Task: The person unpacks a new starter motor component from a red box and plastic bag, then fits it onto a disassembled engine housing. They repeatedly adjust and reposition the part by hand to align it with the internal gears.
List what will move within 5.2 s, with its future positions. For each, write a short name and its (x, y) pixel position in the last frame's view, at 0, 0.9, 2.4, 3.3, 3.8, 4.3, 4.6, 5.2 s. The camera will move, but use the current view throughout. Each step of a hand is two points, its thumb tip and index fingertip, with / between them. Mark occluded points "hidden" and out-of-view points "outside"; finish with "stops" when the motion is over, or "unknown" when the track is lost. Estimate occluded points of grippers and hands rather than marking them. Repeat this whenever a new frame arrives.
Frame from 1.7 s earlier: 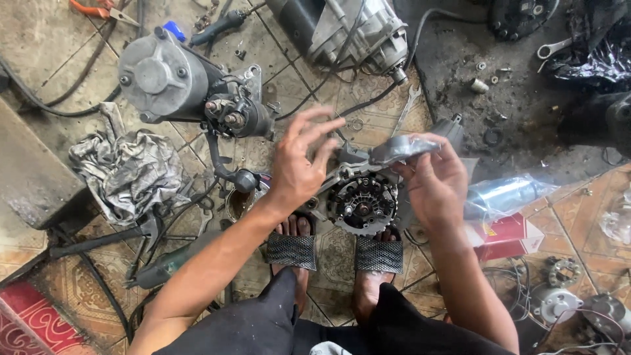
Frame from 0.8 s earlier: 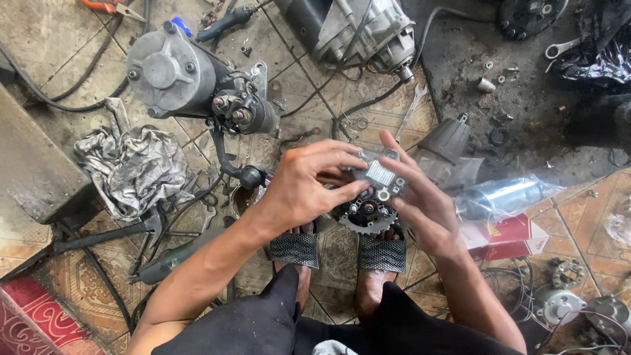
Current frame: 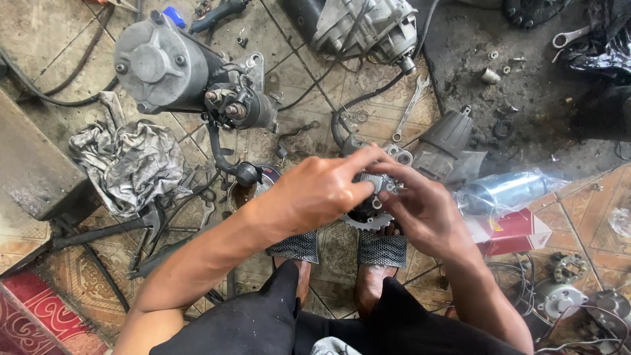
black voltage regulator with silver heat sink: (375, 185) (383, 158) (396, 150) (403, 144) (392, 137) (418, 132) (410, 140) (389, 146)
small clear plastic wrapper: (376, 182) (384, 155) (394, 147) (403, 141) (392, 134) (416, 128) (411, 134) (390, 143)
left hand: (358, 181)/(366, 183) (375, 176)/(393, 163) (378, 154)/(365, 147) (386, 151)/(380, 143) (370, 135)/(366, 139) (364, 158)/(360, 150) (379, 160)/(379, 134) (374, 182)/(364, 163)
right hand: (381, 203)/(373, 168) (394, 163)/(390, 141) (390, 152)/(409, 143) (399, 148)/(421, 146) (381, 148)/(392, 133) (422, 132)/(417, 135) (408, 143)/(408, 137) (395, 150)/(392, 151)

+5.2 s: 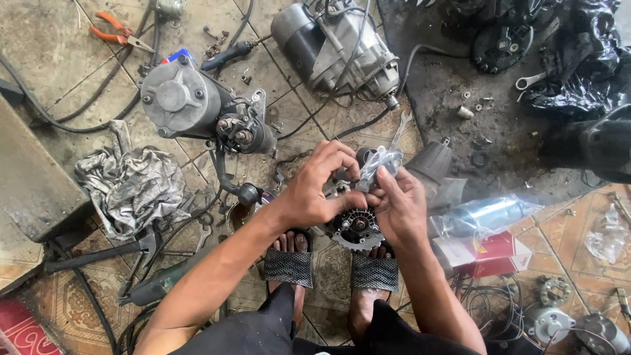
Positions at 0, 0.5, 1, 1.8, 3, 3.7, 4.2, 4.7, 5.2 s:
black voltage regulator with silver heat sink: (378, 166) (403, 151) (389, 166) (380, 163) (384, 181) (371, 173) (375, 163) (379, 176) (391, 177)
small clear plastic wrapper: (379, 164) (402, 148) (388, 162) (380, 158) (384, 187) (367, 169) (374, 161) (378, 173) (391, 171)
left hand: (366, 197)/(356, 180) (348, 179)/(336, 188) (364, 180)/(363, 176) (356, 177)/(352, 178) (350, 172)/(364, 181) (347, 164)/(347, 167) (361, 181)/(359, 148) (361, 197)/(373, 191) (359, 184)/(362, 178)
right hand: (383, 170)/(380, 172) (404, 153)/(402, 153) (385, 170)/(385, 161) (373, 167)/(383, 158) (356, 203)/(397, 154) (362, 188)/(382, 165) (393, 171)/(382, 169) (389, 177)/(386, 196) (379, 181)/(405, 193)

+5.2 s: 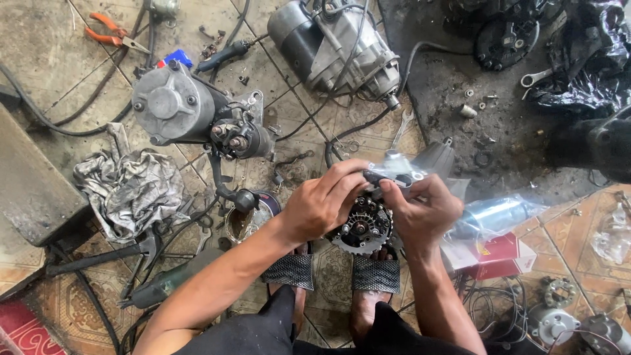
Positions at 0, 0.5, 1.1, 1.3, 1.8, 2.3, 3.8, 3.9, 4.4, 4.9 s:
black voltage regulator with silver heat sink: (392, 175) (398, 172) (377, 175) (380, 174) (381, 171) (375, 172) (372, 180) (370, 183) (370, 187) (369, 190)
small clear plastic wrapper: (392, 169) (396, 167) (370, 165) (369, 165) (375, 162) (373, 162) (364, 165) (361, 173) (362, 171) (361, 177)
left hand: (360, 182)/(363, 175) (364, 179)/(366, 172) (352, 157)/(351, 155) (346, 153)/(350, 152) (358, 165)/(356, 142) (352, 166)/(354, 174) (360, 169)/(357, 167) (353, 162)/(351, 160) (359, 181)/(361, 177) (352, 171)/(348, 175)
right hand: (381, 178)/(407, 191) (374, 178)/(401, 190) (378, 186)/(392, 169) (390, 181)/(394, 169) (400, 174)/(397, 162) (363, 190)/(384, 159) (367, 194)/(379, 164) (365, 198)/(377, 166) (363, 199)/(381, 169) (361, 200)/(375, 178)

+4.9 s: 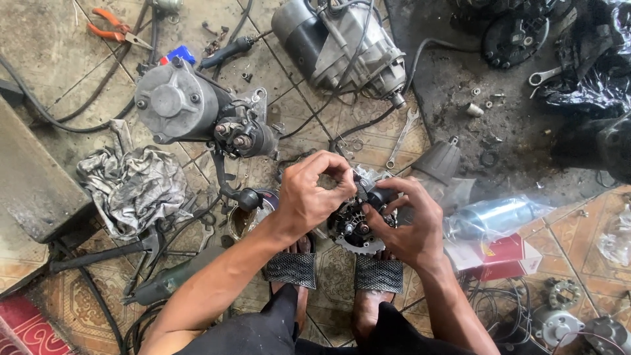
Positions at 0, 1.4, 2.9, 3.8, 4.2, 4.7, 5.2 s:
black voltage regulator with silver heat sink: (372, 191) (378, 192) (437, 194) (399, 228) (410, 240) (426, 245) (436, 242)
small clear plastic wrapper: (364, 178) (369, 181) (341, 150) (302, 139) stops
open alternator housing: (361, 224) (361, 224) (361, 224) (363, 221) (364, 222) (376, 217) (383, 215)
left hand: (354, 172)/(351, 177) (355, 174)/(354, 172) (326, 156)/(331, 139) (346, 252)/(352, 200) (356, 247)/(348, 203) (359, 249)/(350, 193) (361, 209)/(350, 187)
right hand: (363, 201)/(378, 179) (376, 208)/(387, 181) (443, 202)/(446, 173) (405, 234)/(403, 199) (424, 242)/(424, 209) (439, 258)/(439, 229) (448, 247)/(441, 225)

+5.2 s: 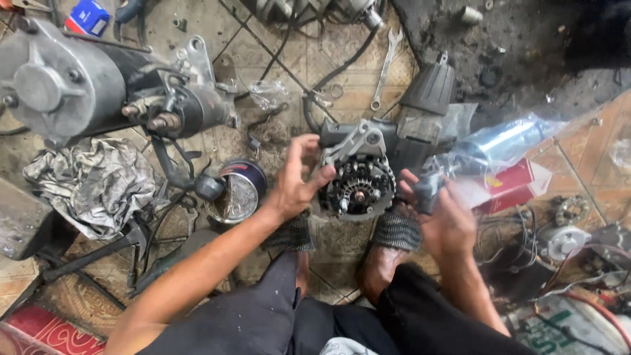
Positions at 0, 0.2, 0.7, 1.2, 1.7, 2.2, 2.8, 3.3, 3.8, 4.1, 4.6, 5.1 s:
black voltage regulator with silver heat sink: (427, 190) (408, 186) (399, 178) (367, 167) (339, 131) (367, 165) (346, 196) (340, 195) (337, 194) (336, 198) (330, 193) (334, 199)
open alternator housing: (356, 180) (359, 179) (344, 174) (325, 165) (316, 161) (323, 162) (324, 162) (321, 163) (315, 164) (315, 164) (313, 163) (315, 151)
left hand: (336, 171)/(324, 145) (353, 183)/(338, 142) (334, 201)/(323, 153) (303, 181)/(303, 149) (298, 169)/(290, 149) (303, 181)/(285, 161) (304, 160)/(297, 136) (303, 161)/(296, 131) (328, 212)/(294, 138) (328, 215)/(299, 143) (328, 215)/(322, 170) (332, 224)/(317, 171)
right hand: (439, 194)/(431, 171) (426, 191)/(419, 170) (411, 184)/(402, 163) (380, 166)/(365, 146) (347, 121)/(329, 102) (376, 161)/(369, 131) (359, 192)/(357, 174) (358, 192)/(354, 174) (353, 188)/(350, 178) (353, 191)/(348, 184) (347, 184)/(344, 178) (352, 189)/(349, 185)

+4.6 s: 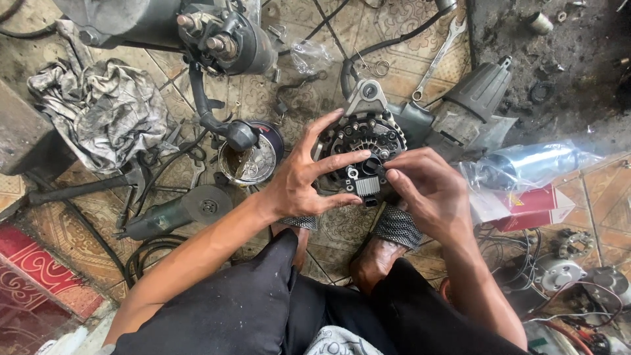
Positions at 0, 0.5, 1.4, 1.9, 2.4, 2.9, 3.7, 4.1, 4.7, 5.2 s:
black voltage regulator with silver heat sink: (367, 181) (368, 188) (333, 164) (334, 155) (335, 162) (345, 165) (355, 164) (355, 166) (353, 175) (353, 173)
open alternator housing: (362, 146) (370, 131) stops
left hand: (360, 204)/(368, 155) (365, 215)/(363, 156) (354, 196)/(346, 127) (337, 196)/(345, 139) (339, 201)/(349, 139) (346, 205)/(353, 140) (354, 202)/(362, 140) (349, 208)/(363, 154) (356, 215)/(355, 160) (358, 210)/(355, 167)
right hand: (388, 175)/(385, 169) (391, 182)/(388, 176) (380, 183)/(379, 174) (372, 74)/(369, 57) (417, 60)/(409, 42) (393, 191)/(401, 157) (369, 200)/(403, 145) (358, 207)/(387, 143) (359, 204)/(389, 154) (362, 206)/(387, 165)

